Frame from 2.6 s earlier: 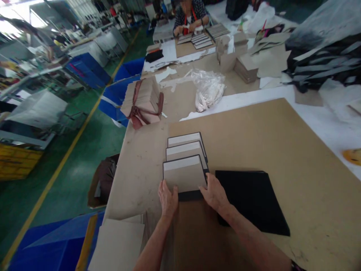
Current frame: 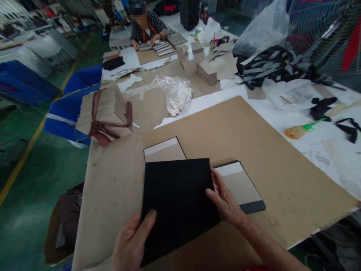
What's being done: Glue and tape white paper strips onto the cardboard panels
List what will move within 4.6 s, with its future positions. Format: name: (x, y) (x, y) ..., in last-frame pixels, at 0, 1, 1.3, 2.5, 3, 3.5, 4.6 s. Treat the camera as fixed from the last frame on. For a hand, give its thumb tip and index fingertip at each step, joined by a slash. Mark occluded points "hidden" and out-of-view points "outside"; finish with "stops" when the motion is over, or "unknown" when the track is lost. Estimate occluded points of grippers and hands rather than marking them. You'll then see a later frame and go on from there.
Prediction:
black-backed cardboard panel stack: (178, 205) (235, 188) stops
black-edged cardboard panels with white strip: (164, 152) (163, 157) (164, 161) (232, 180) (256, 191) (295, 208) (275, 194)
right hand: (208, 189)/(211, 169) (177, 156)/(179, 149) (185, 153)/(185, 152) (238, 176)/(236, 170) unknown

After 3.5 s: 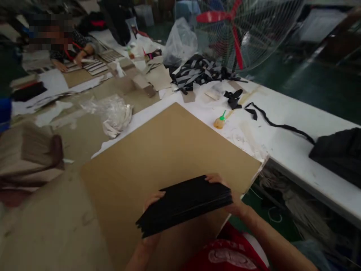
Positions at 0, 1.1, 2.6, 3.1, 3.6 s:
black-edged cardboard panels with white strip: (185, 203) (207, 185) (183, 215) (334, 188) outside
left hand: (159, 197)/(160, 195) (196, 192)/(178, 186) (189, 219)/(172, 199) unknown
right hand: (211, 200)/(206, 185) (216, 176)/(217, 167) (197, 207)/(199, 209) unknown

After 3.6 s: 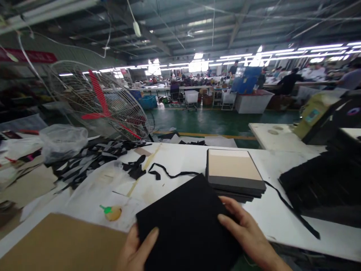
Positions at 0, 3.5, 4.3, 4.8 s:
black-backed cardboard panel stack: hidden (179, 229) (247, 150) (242, 141)
black-edged cardboard panels with white strip: (186, 228) (227, 168) hidden hidden
long black fabric strap: (175, 175) (175, 175) (175, 175) (271, 193)
left hand: (155, 223)/(149, 211) (164, 231)/(154, 213) (211, 160)/(202, 158) unknown
right hand: (220, 214)/(215, 200) (208, 208)/(212, 189) (256, 157)/(253, 153) (274, 186)/(269, 183)

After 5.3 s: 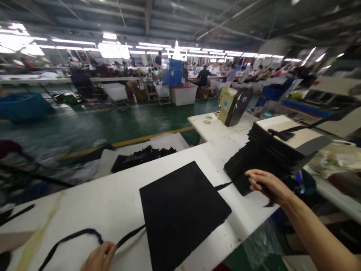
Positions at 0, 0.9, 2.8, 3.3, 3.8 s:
long black fabric strap: (130, 235) outside hidden hidden hidden
left hand: (126, 240)/(116, 252) (161, 205)/(159, 208) unknown
right hand: (248, 175)/(244, 175) (216, 194)/(220, 201) unknown

